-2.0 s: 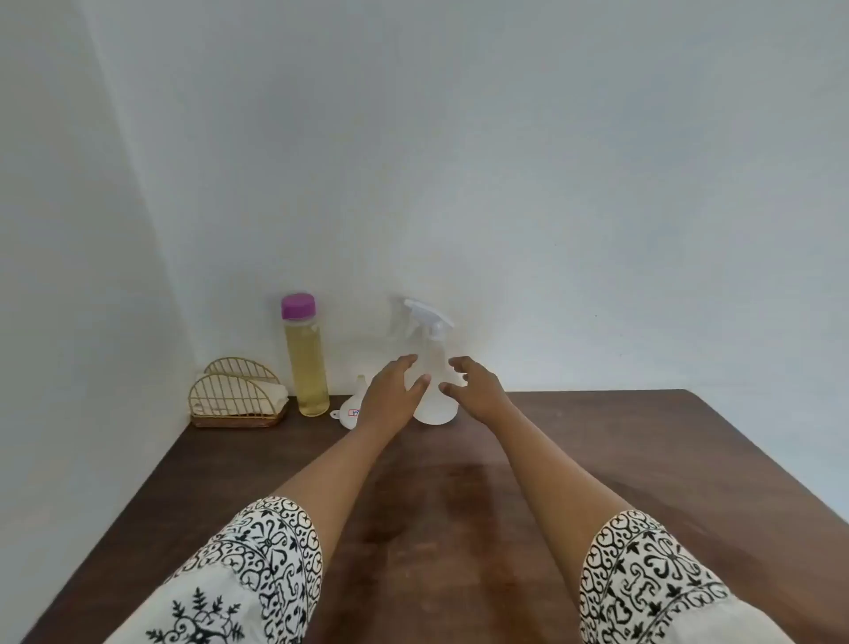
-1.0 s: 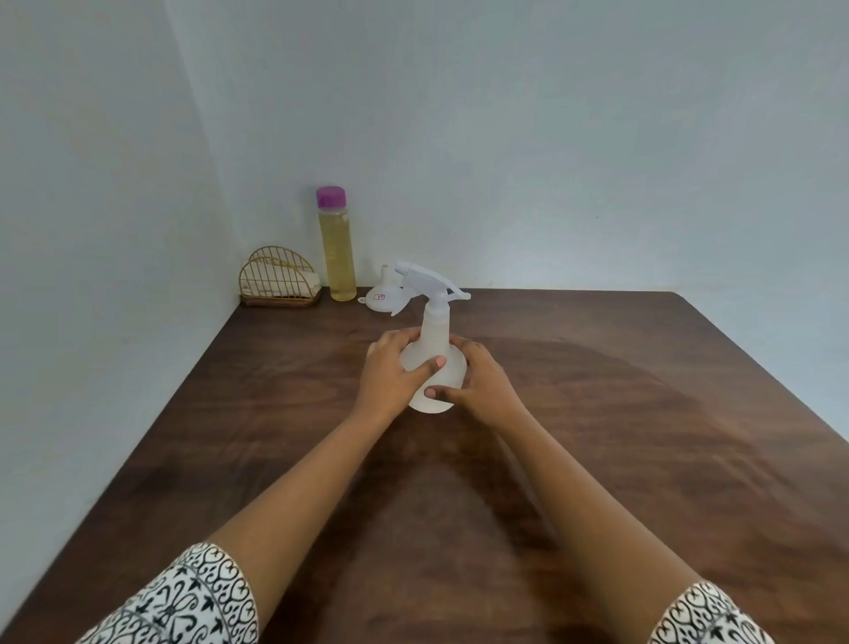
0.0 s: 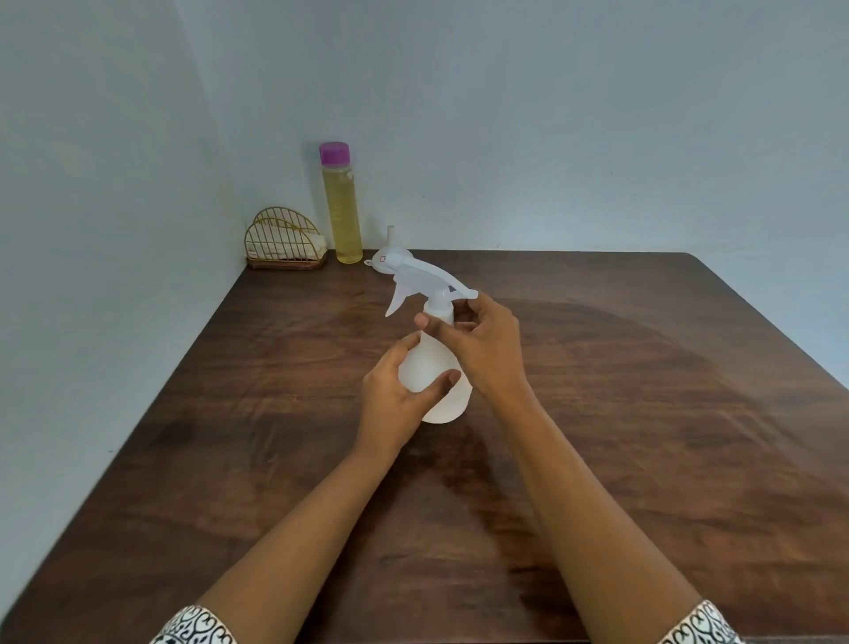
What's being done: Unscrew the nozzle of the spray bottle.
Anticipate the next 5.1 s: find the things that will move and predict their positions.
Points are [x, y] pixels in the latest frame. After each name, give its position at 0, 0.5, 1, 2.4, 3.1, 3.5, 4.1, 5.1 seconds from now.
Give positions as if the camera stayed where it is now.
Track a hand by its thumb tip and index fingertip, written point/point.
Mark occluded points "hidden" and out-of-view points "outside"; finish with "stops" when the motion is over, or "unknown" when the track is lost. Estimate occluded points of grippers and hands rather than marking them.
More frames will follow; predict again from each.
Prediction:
white trigger spray nozzle with tube: [428, 281] [430, 283] [433, 286] [433, 278] [502, 159] [611, 102] [671, 120] [600, 240]
right hand: [415, 315]/[435, 295] [458, 303]/[450, 300] [443, 319]/[446, 304] [428, 318]/[442, 295] [484, 218]/[485, 194] [558, 157]/[564, 140] [601, 147]/[612, 152] [587, 253]/[585, 252]

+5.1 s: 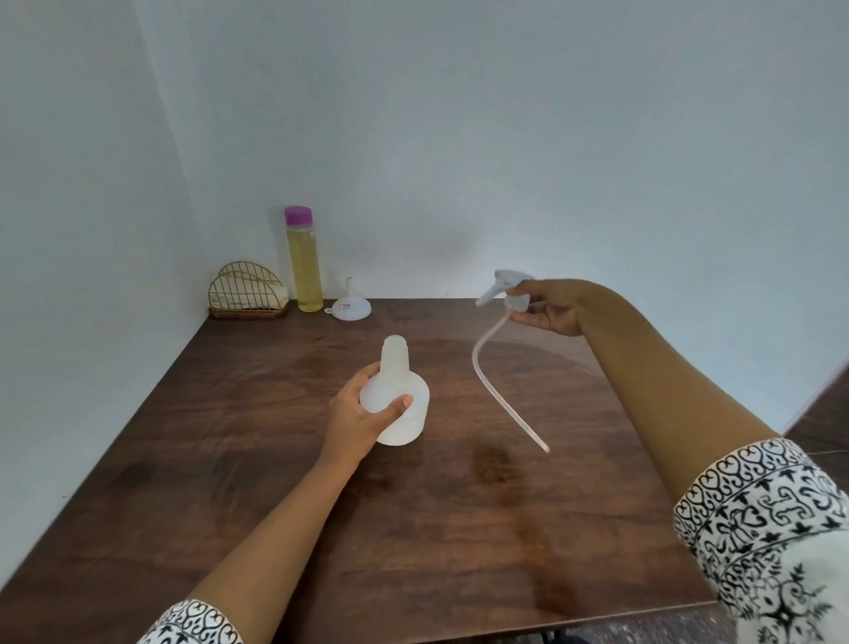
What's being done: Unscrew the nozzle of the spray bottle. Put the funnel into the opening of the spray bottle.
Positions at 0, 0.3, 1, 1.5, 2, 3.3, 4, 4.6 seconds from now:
white trigger spray nozzle with tube: [511, 284] [508, 373] [498, 386] [487, 390] stops
white plastic funnel: [350, 305] [350, 305] [350, 305] [350, 305] [346, 304] [367, 256] [376, 266] [395, 288]
left hand: [407, 395]/[378, 362] [406, 396]/[376, 364] [410, 397]/[377, 364] [405, 398]/[377, 366] [405, 396]/[382, 358] [318, 232]/[341, 259] [347, 248]/[350, 243] [391, 301]/[376, 265]
right hand: [508, 295]/[508, 295] [513, 388]/[517, 390] [508, 400]/[520, 399] [411, 327]/[426, 317] [339, 305]/[352, 280] [396, 279]/[398, 261] [401, 255]/[417, 232] [405, 306]/[413, 272]

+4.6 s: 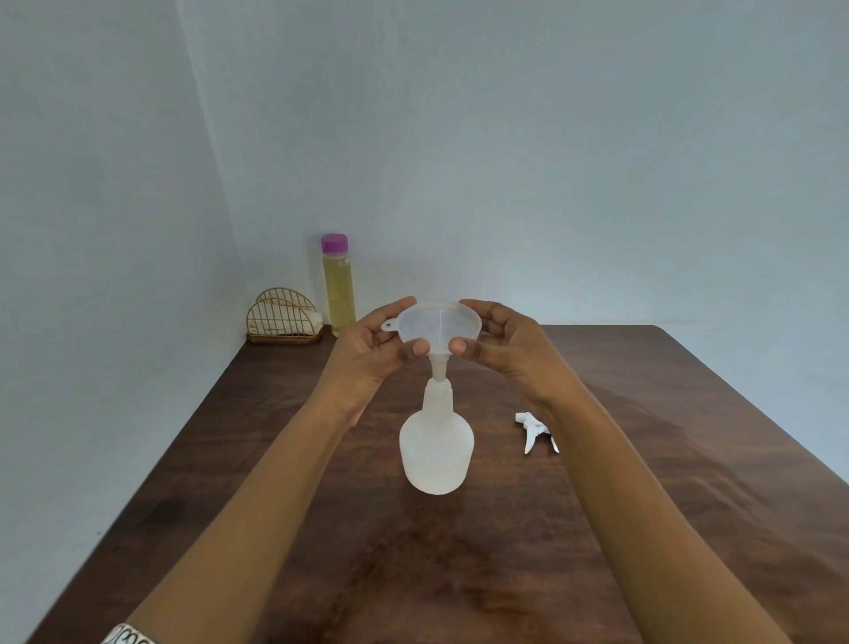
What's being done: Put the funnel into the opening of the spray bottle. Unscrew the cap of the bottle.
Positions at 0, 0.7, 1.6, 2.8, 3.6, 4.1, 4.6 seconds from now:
white plastic funnel: [438, 328] [438, 352] [424, 365] stops
tall clear bottle of yellow liquid: [340, 292] [340, 292] [340, 292] [331, 308] [330, 475] [371, 512] [372, 502]
purple bottle cap: [334, 243] [334, 243] [334, 243] [329, 255] [326, 383] [369, 422] [363, 420]
left hand: [436, 345]/[417, 301] [437, 380]/[422, 328] [259, 388]/[258, 380] [288, 395]/[272, 377] [374, 437]/[343, 393] [415, 462]/[382, 428] [406, 470]/[389, 428]
right hand: [448, 346]/[456, 307] [445, 385]/[457, 335] [277, 387]/[282, 368] [324, 331]/[351, 319] [317, 513]/[334, 469] [358, 442]/[397, 375] [329, 429]/[350, 384]

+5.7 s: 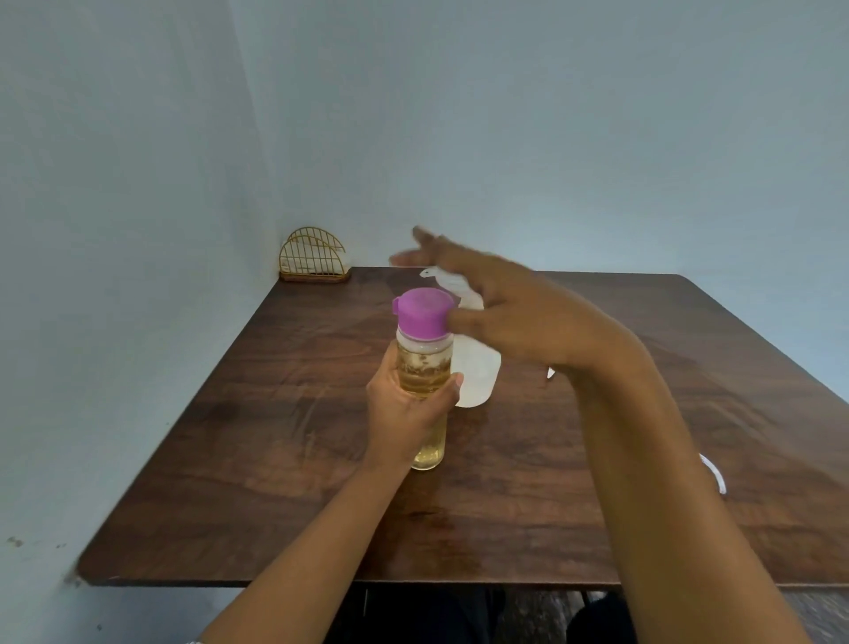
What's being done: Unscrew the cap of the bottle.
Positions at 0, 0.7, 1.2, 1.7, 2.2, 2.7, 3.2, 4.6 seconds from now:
tall clear bottle of yellow liquid: [424, 390] [425, 391] [426, 390] [425, 390] [425, 390] [427, 389] [451, 382] [502, 370]
purple bottle cap: [424, 312] [427, 312] [427, 310] [424, 307] [425, 306] [432, 314] [467, 290] [626, 393]
left hand: [462, 376]/[434, 338] [465, 377]/[435, 339] [460, 378]/[435, 339] [465, 375]/[433, 336] [467, 376]/[433, 338] [468, 373]/[435, 337] [492, 372]/[452, 334] [548, 368]/[504, 331]
right hand: [428, 319]/[383, 272] [383, 285]/[445, 269] [393, 278]/[409, 262] [418, 304]/[394, 260] [431, 328]/[371, 281] [391, 316]/[438, 303] [479, 329]/[434, 275] [607, 353]/[609, 317]

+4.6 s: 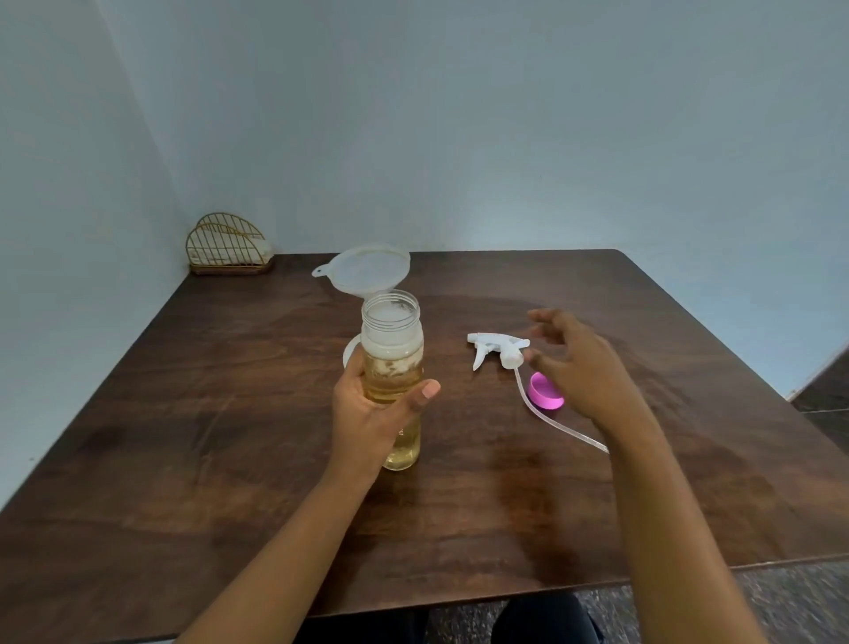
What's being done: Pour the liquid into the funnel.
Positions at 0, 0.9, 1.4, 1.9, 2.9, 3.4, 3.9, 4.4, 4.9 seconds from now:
tall clear bottle of yellow liquid: [395, 385] [404, 384] [475, 302] [476, 285] [471, 268] [478, 261] [481, 257] [488, 253] [489, 250]
left hand: [439, 384]/[403, 338] [310, 256]/[329, 279] [330, 258]/[330, 266] [335, 259]/[334, 263] [335, 260]/[334, 263] [338, 259]/[335, 264] [334, 260]/[333, 264] stops
right hand: [522, 351]/[526, 311] [365, 389]/[402, 347] [439, 310]/[467, 263] [447, 299]/[471, 257] [465, 294]/[452, 232] [470, 282]/[451, 217] [470, 280]/[448, 218] stops

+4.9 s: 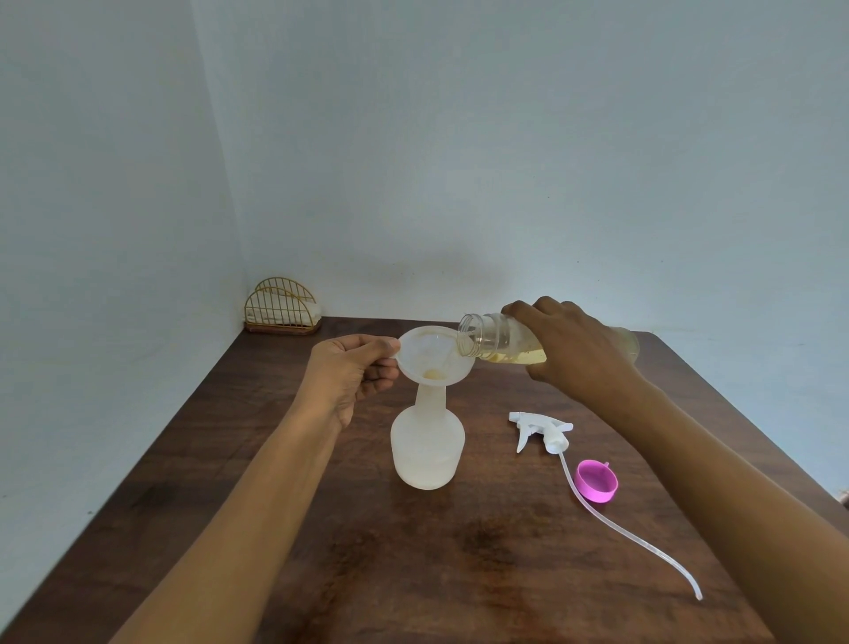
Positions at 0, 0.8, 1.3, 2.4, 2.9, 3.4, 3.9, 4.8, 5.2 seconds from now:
right hand: [527, 362]/[502, 309] [528, 358]/[502, 306] [530, 355]/[501, 306] [530, 348]/[500, 301] [532, 347]/[500, 301] [535, 342]/[501, 300] [533, 340]/[499, 299] [534, 335]/[497, 292] [536, 334]/[498, 291]

